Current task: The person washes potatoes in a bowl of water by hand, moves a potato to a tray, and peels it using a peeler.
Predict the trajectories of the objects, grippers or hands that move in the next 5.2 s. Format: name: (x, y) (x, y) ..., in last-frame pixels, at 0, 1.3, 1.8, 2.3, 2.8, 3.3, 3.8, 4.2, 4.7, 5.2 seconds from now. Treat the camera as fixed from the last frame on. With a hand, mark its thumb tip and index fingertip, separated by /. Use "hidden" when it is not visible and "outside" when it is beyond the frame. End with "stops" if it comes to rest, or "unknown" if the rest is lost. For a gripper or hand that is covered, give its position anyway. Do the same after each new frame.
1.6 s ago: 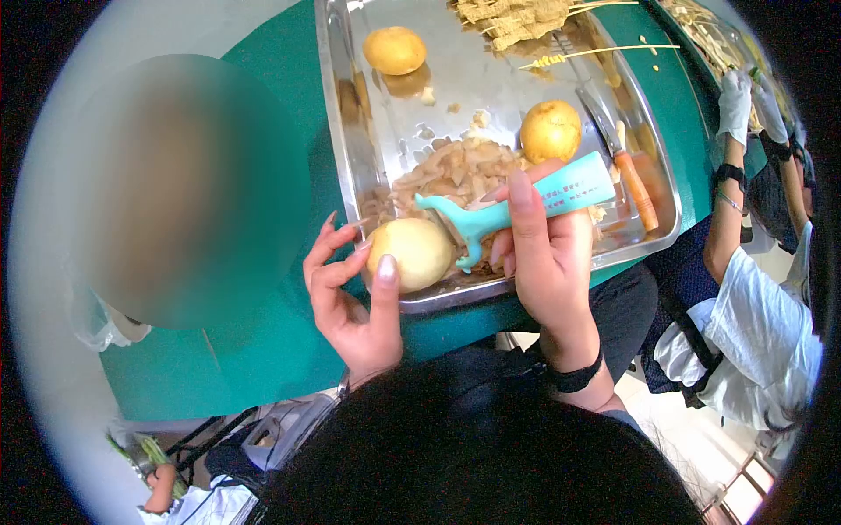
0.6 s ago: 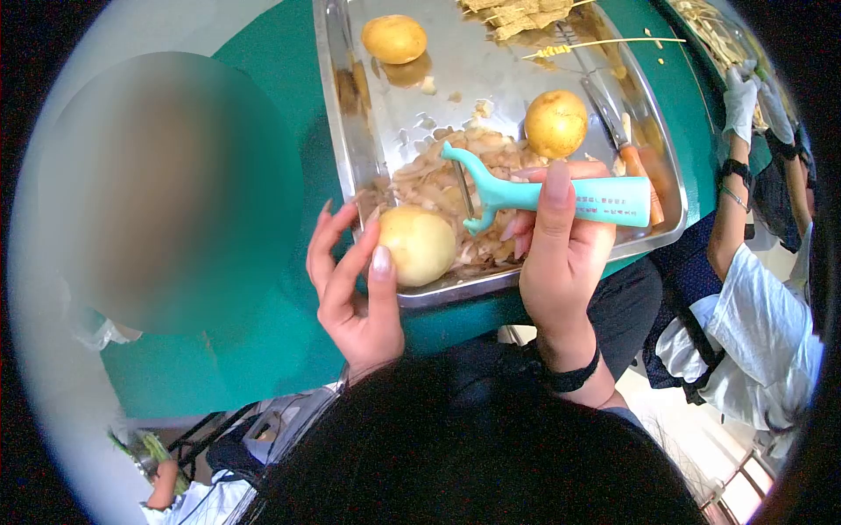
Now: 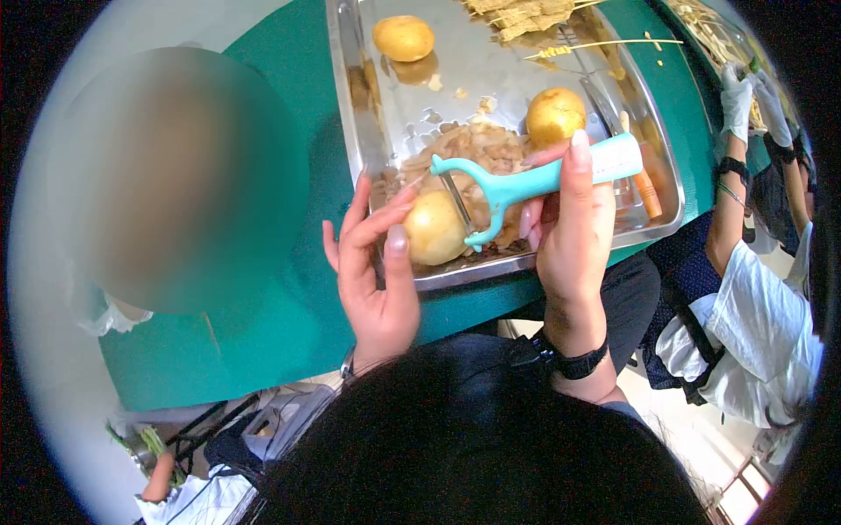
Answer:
turquoise vegetable peeler: (536, 181) (546, 182) (551, 180) (555, 192) (569, 188) (598, 196) (550, 191) (545, 200) (538, 199) (565, 216)
left hand: (402, 234)/(403, 205) (418, 234)/(407, 222) (415, 233)/(403, 224) (417, 237)/(403, 226) (420, 239)/(406, 226) (417, 238)/(403, 225) (419, 238)/(401, 227) (420, 239)/(400, 227) (419, 238)/(399, 229) (406, 232)/(404, 214)
right hand: (580, 138)/(536, 166) (542, 155)/(532, 178) (534, 159)/(530, 168) (578, 159)/(556, 176) (597, 168)/(571, 170) (621, 184)/(609, 177) (558, 152)/(554, 177) (555, 162)/(544, 186) (503, 175)/(516, 195) (536, 194)/(541, 199)

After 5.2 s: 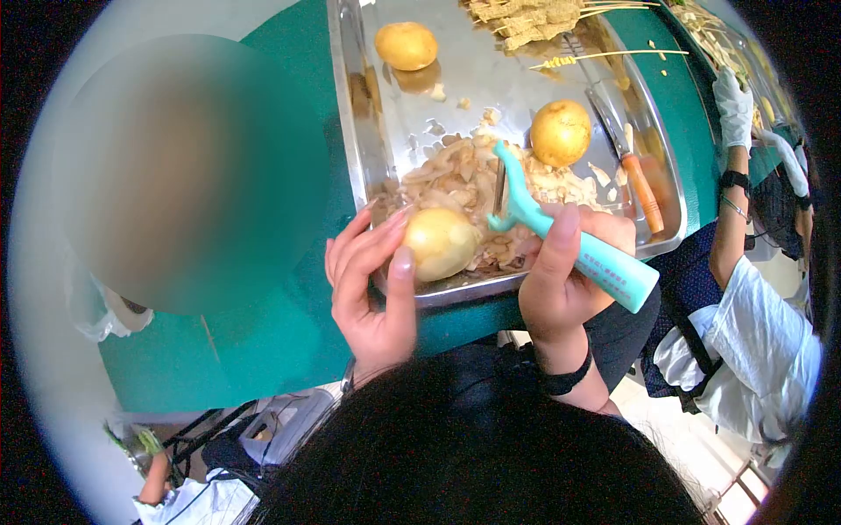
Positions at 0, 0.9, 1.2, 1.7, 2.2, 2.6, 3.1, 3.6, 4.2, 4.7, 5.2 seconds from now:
partly peeled potato: (438, 244) (440, 243) (439, 245) (436, 249) (430, 251) (430, 250) (430, 248) (424, 248) (420, 249) stops
turquoise vegetable peeler: (568, 239) (566, 209) (548, 211) (567, 227) (556, 230) (554, 231) (559, 227) (552, 225) (542, 234) (536, 232) (537, 211)
left hand: (407, 251)/(405, 233) (407, 251)/(404, 218) (404, 249)/(399, 212) (414, 257)/(405, 236) (437, 261)/(404, 233) (442, 260)/(416, 228) (432, 258)/(409, 230) (420, 256)/(399, 229) (429, 259)/(407, 244) (412, 251)/(388, 238) (393, 251)/(385, 222)
right hand: (539, 216)/(544, 221) (558, 192)/(555, 194) (543, 191)/(537, 197) (601, 187)/(569, 208) (579, 193)/(561, 213) (562, 195)/(558, 212) (540, 200)/(546, 222) (577, 185)/(556, 207) (570, 200)/(547, 212) (508, 207)/(521, 221) (560, 172)/(533, 197)

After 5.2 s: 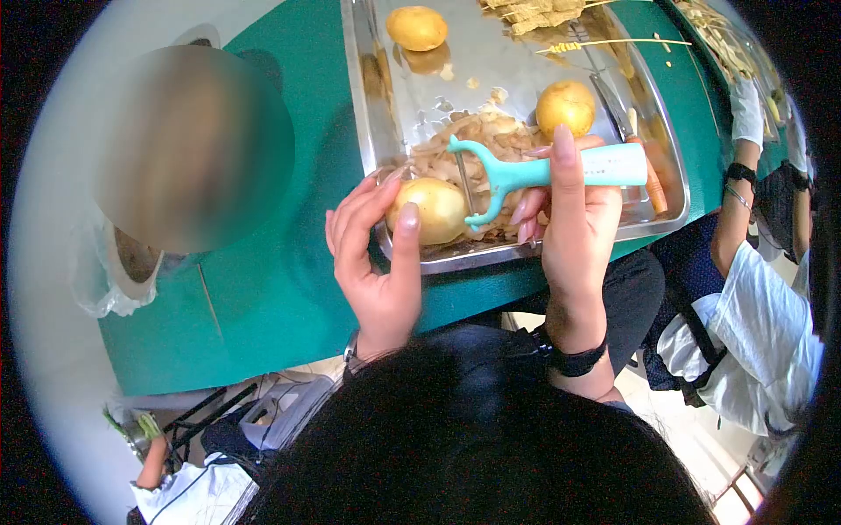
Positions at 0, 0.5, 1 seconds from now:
right hand: (565, 133)/(540, 160) (525, 152)/(522, 169) (551, 140)/(543, 161)

